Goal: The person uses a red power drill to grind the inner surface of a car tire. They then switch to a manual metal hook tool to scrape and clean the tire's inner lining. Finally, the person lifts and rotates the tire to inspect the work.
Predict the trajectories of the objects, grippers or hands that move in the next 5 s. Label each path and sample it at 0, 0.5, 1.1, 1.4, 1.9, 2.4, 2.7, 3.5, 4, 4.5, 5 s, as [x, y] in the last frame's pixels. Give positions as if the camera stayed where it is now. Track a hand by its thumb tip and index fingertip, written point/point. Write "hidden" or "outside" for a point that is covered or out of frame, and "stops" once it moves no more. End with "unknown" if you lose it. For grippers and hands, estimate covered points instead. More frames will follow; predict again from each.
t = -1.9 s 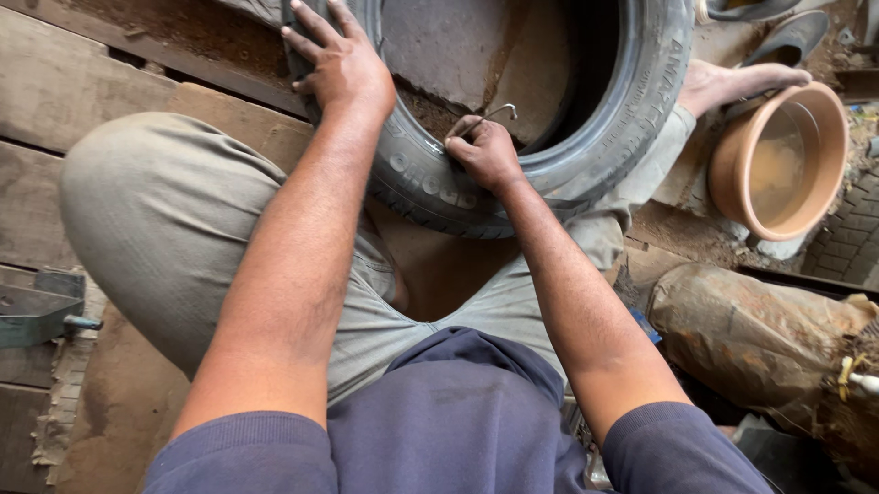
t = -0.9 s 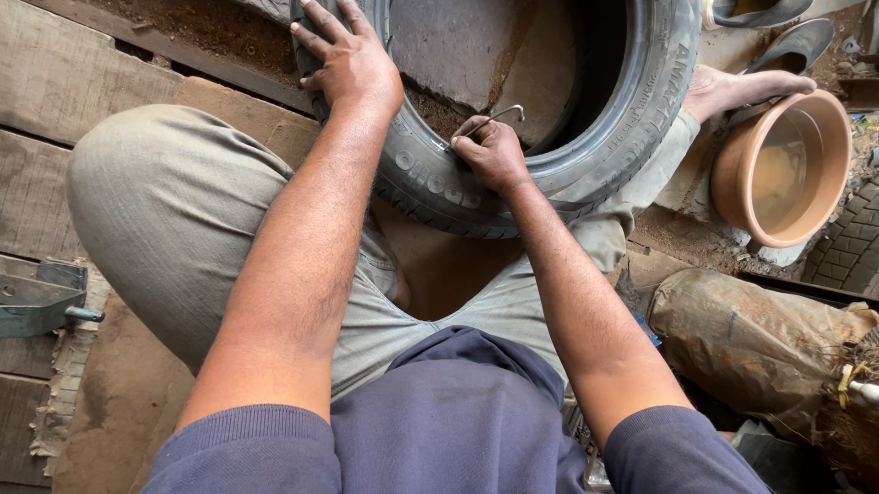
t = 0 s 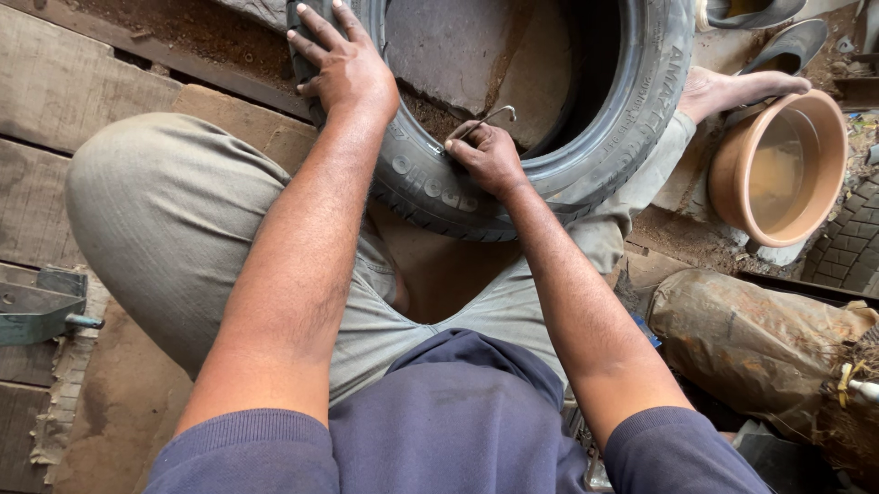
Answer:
thin metal hook tool: [481, 121] [481, 119] [483, 120] [483, 120] [492, 120] [502, 178] [494, 173] [491, 180] [494, 176] [494, 185] [478, 180]
left hand: [377, 74]/outside [376, 75]/outside [374, 75]/outside [376, 78]/outside [375, 75]/outside [420, 133]/[407, 52] [438, 144]/[410, 59] [400, 87]/[394, 37] [401, 105]/[395, 80] [428, 126]/[412, 84] [443, 132]/[432, 75]
right hand: [449, 145]/[451, 148] [452, 146]/[453, 149] [450, 139]/[453, 141] [453, 144]/[455, 146] [460, 131]/[457, 129] [481, 165]/[474, 161] [475, 164]/[472, 158] [469, 168]/[466, 160] [469, 161]/[464, 156] [469, 173]/[470, 166] [456, 211]/[466, 170]

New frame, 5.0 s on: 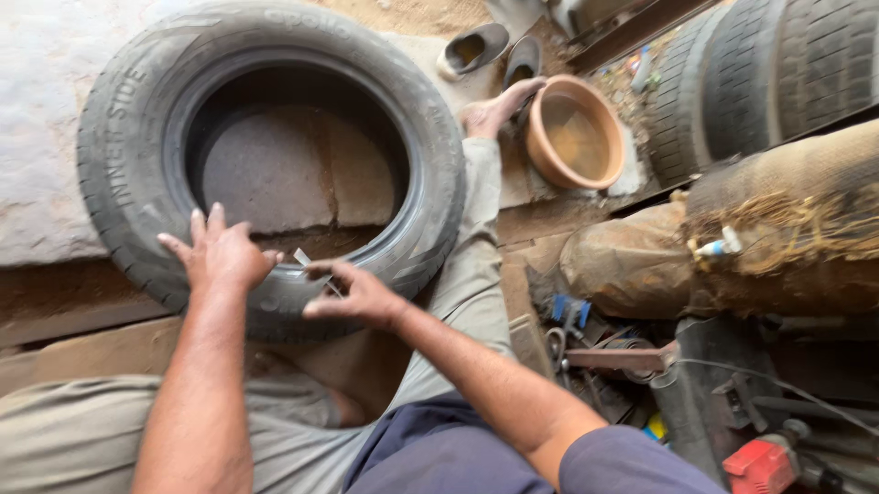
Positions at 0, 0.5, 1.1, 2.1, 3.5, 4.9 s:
left hand: [280, 258]/[247, 225] [229, 256]/[157, 212] [229, 254]/[163, 213] stops
right hand: [314, 307]/[307, 274] [324, 265]/[323, 262] [320, 266]/[326, 262] [316, 267]/[323, 264] [313, 268]/[322, 265] [309, 266]/[319, 262]

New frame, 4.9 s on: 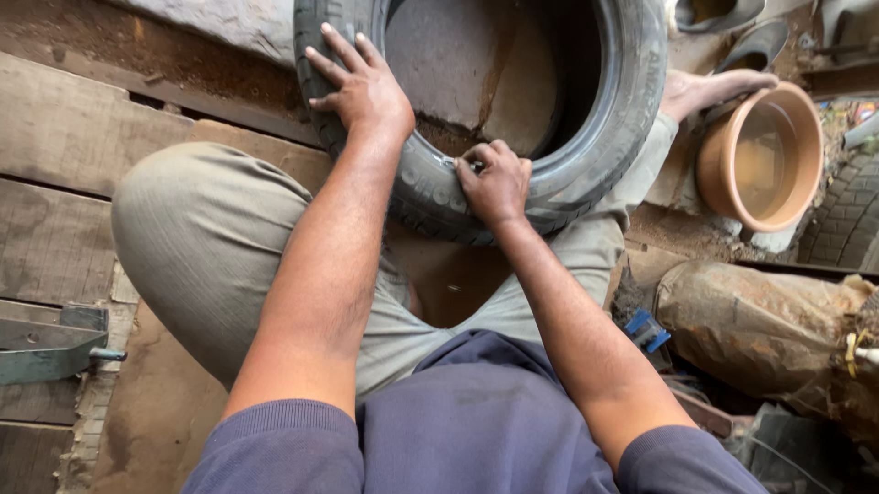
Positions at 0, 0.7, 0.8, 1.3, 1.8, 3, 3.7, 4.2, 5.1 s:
thin metal hook tool: [471, 165] [484, 136] [486, 141] hidden hidden [391, 171] [461, 134] [473, 157] [470, 148]
left hand: [391, 102]/[358, 31] [392, 108]/[356, 35] [391, 107]/[356, 34] [393, 101]/[357, 31] [389, 103]/[355, 27] [372, 59]/outside [371, 51]/outside [378, 85]/[304, 26] [381, 85]/[310, 29]
right hand: [457, 161]/[467, 162] [485, 149]/[473, 129] [491, 157]/[477, 124] [476, 145]/[474, 110] [510, 117]/[508, 102] [404, 175]/[407, 176] [459, 129]/[455, 116] [459, 150]/[452, 149] [445, 157]/[452, 168]

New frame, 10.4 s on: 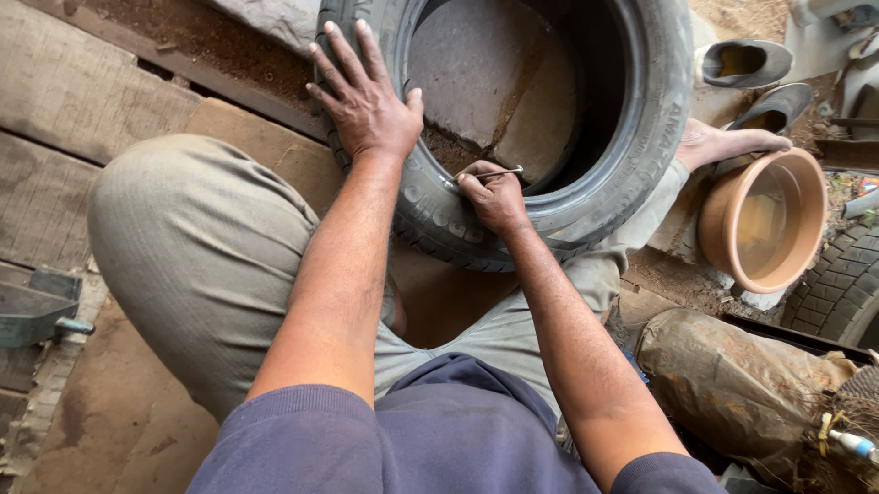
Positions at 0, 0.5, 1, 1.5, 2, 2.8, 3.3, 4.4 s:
thin metal hook tool: [489, 174] [491, 172] [493, 171] [493, 169] [494, 172] [498, 200] [502, 257] [514, 201]
left hand: [410, 88]/[353, 24] [411, 88]/[354, 23] [410, 86]/[354, 23] [411, 87]/[354, 23] [410, 87]/[355, 25] [424, 106]/[361, 21] [475, 131]/[451, 44] [472, 139]/[404, 84]
right hand: [461, 176]/[459, 182] [462, 176]/[461, 182] [469, 178]/[466, 183] [469, 176]/[465, 181] [469, 176]/[467, 180] [495, 181]/[491, 164] [489, 236]/[494, 214] [517, 194]/[522, 188]

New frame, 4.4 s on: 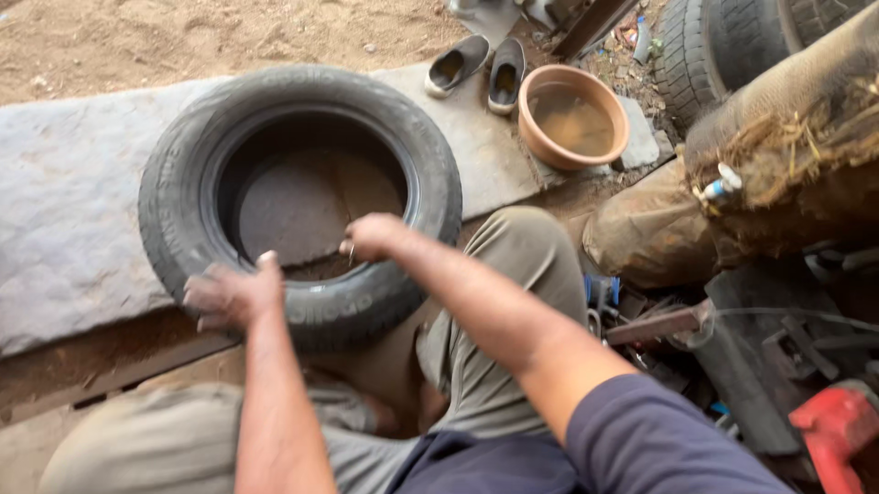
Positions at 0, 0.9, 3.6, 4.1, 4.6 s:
black car tire: [302, 203] [307, 204] [335, 136] [223, 201] [191, 215]
thin metal hook tool: [350, 254] [300, 243] hidden hidden [348, 207]
left hand: [271, 253]/[202, 266] [145, 299]/[157, 306] [277, 167]/[194, 142] [274, 305]/[254, 297] [225, 345]/[223, 341]
right hand: [342, 250]/[352, 241] [294, 241]/[322, 250] unknown

